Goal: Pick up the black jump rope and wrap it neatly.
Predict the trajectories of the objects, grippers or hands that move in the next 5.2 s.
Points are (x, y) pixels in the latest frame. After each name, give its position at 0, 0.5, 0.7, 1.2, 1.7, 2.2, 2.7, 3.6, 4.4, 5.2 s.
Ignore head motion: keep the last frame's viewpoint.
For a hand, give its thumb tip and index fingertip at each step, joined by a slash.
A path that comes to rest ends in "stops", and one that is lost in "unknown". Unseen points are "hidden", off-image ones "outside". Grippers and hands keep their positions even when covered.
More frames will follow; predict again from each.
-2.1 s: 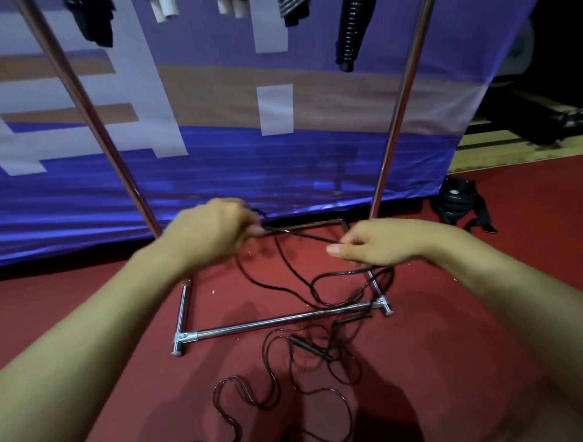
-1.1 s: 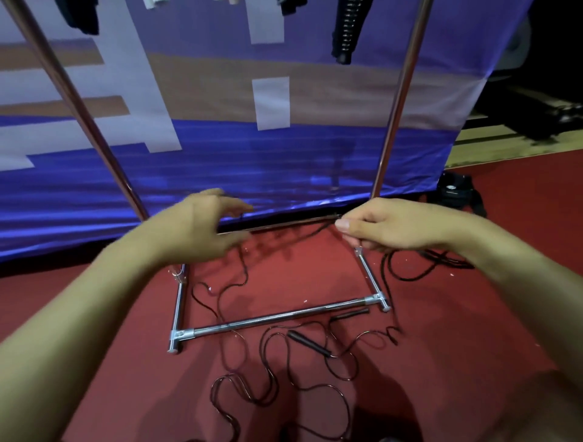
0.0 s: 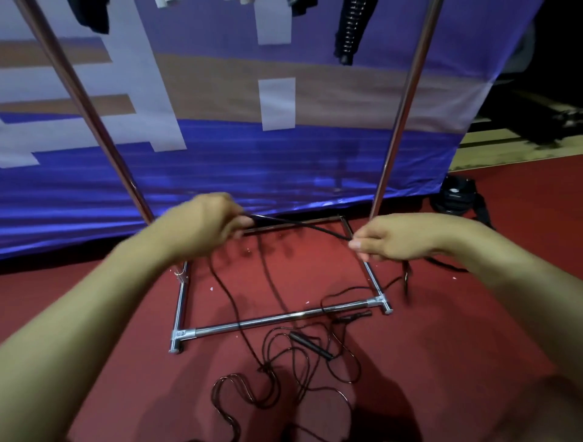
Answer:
black jump rope with thick handles: (305, 226) (294, 271) (296, 218) (273, 298) (301, 294) (309, 243) (310, 275) (243, 252) (310, 263) (288, 205)
left hand: (250, 223)/(236, 238) (282, 226)/(270, 237) (240, 234)/(239, 224) (275, 230)/(264, 242) (313, 257)/(314, 262) (324, 255)/(328, 247) (310, 250)/(288, 260) (215, 186)/(219, 174) (330, 230)/(328, 227) (277, 169)/(274, 174)
right hand: (345, 243)/(366, 261) (309, 232)/(338, 251) (335, 232)/(359, 250) (324, 241)/(355, 253) (300, 236)/(320, 257) (317, 223)/(333, 253) (313, 230)/(336, 253) (338, 238)/(351, 255) (334, 189)/(329, 224) (290, 243)/(287, 231)

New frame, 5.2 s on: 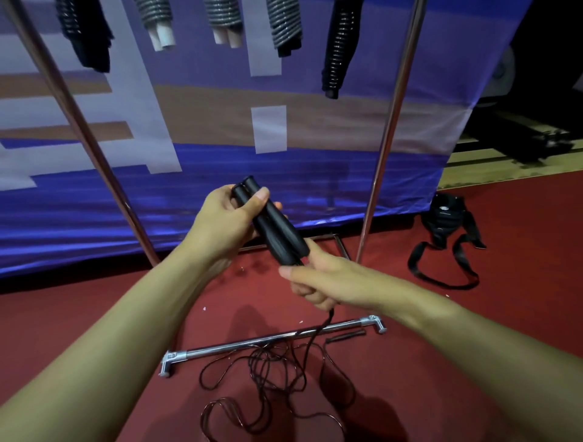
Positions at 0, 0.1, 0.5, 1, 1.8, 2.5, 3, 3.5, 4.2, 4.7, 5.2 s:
black jump rope with thick handles: (275, 228) (275, 224) (285, 223) (284, 287) (293, 299) (253, 231) (270, 253) (301, 313) (283, 263) (259, 229) (274, 234)
left hand: (265, 194)/(262, 199) (265, 187)/(255, 192) (266, 199)/(263, 203) (303, 312)/(274, 298) (307, 321)/(281, 318) (267, 238)/(249, 246) (280, 265)/(270, 263) (312, 331)/(280, 326) (299, 276)/(286, 263) (280, 232)/(266, 229) (292, 245)/(273, 232)
right hand: (276, 266)/(275, 253) (279, 246)/(276, 242) (305, 229)/(298, 238) (299, 278)/(307, 289) (304, 271)/(311, 274) (300, 271)/(295, 283) (297, 269)/(307, 278) (298, 291)/(296, 291) (320, 276)/(329, 293) (308, 264)/(305, 267) (293, 263)/(291, 276)

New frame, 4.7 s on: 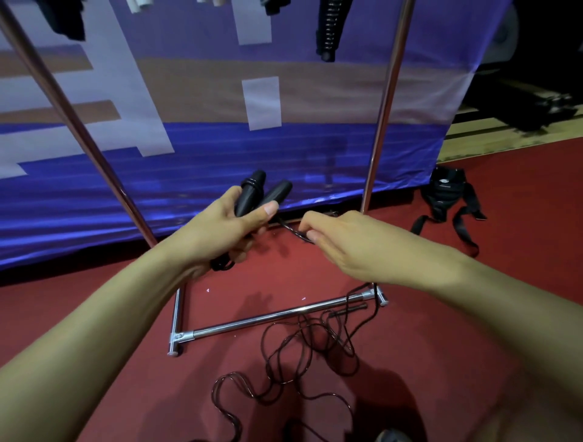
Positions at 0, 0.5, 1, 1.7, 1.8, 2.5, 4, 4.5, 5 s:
black jump rope with thick handles: (255, 202) (271, 207) (273, 235) (298, 274) (297, 275) (316, 287) (275, 200) (282, 266) (294, 276)
left hand: (278, 204)/(263, 203) (290, 217)/(270, 205) (288, 249)/(272, 249) (321, 293)/(286, 292) (321, 294)/(285, 298) (335, 312)/(280, 298) (300, 201)/(283, 208) unknown
right hand: (307, 236)/(305, 240) (292, 235)/(291, 249) (313, 252)/(309, 245) (304, 264)/(309, 259) (304, 264)/(306, 261) (315, 264)/(322, 265) (291, 216)/(289, 229) (302, 265)/(287, 257) (299, 273)/(301, 262)

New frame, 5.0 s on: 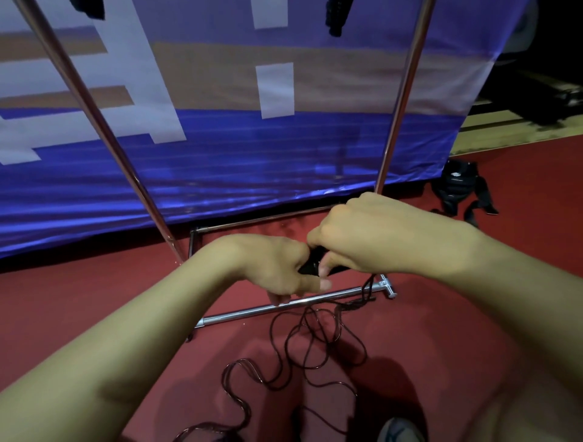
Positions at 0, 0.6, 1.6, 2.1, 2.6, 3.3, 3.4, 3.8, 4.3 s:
black jump rope with thick handles: (312, 263) (308, 233) (317, 216) (308, 199) (298, 185) (318, 302) (316, 296) (301, 255) (301, 213)
left hand: (332, 284)/(307, 284) (333, 239)/(326, 239) (326, 186)/(335, 232) (301, 181)/(309, 207) (300, 184)/(309, 204) unknown
right hand: (317, 260)/(319, 250) (316, 214)/(320, 237) (329, 211)/(329, 215) (322, 210)/(321, 209) (320, 216)/(323, 234) (323, 273)/(329, 273) (315, 273)/(324, 268) (319, 240)/(299, 239) (317, 222)/(334, 208)

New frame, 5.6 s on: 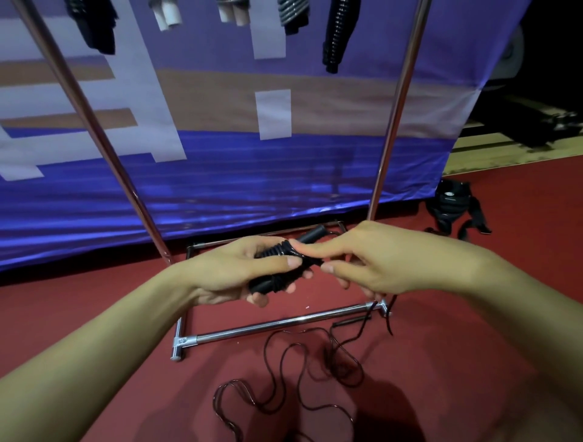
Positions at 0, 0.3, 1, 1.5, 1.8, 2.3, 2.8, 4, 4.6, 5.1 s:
black jump rope with thick handles: (282, 262) (286, 260) (271, 226) (271, 246) (293, 300) (286, 272) (286, 257) (288, 314) (283, 253) (281, 246)
left hand: (298, 263)/(312, 257) (303, 243)/(315, 253) (283, 213)/(287, 226) (292, 250)/(301, 246) (304, 309)/(303, 297) (305, 260)/(310, 266) (301, 226)/(310, 255) (307, 325)/(310, 314) (296, 212)/(316, 242) (297, 212)/(301, 231)

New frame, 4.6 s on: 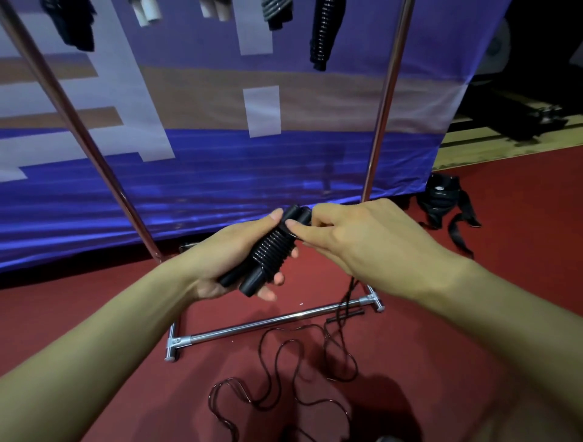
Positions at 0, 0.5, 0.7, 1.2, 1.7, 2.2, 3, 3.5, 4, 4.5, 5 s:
black jump rope with thick handles: (271, 251) (269, 244) (265, 243) (267, 254) (258, 289) (268, 272) (275, 220) (286, 229) (279, 248) (276, 298) (264, 270)
left hand: (284, 210)/(304, 239) (284, 210)/(289, 228) (281, 210)/(280, 231) (285, 218)/(286, 240) (277, 304)/(282, 301) (288, 279)/(273, 273) (291, 204)/(294, 210) (305, 201)/(303, 225) (311, 228)/(307, 244) (307, 307)/(294, 320) (296, 251)/(300, 253)

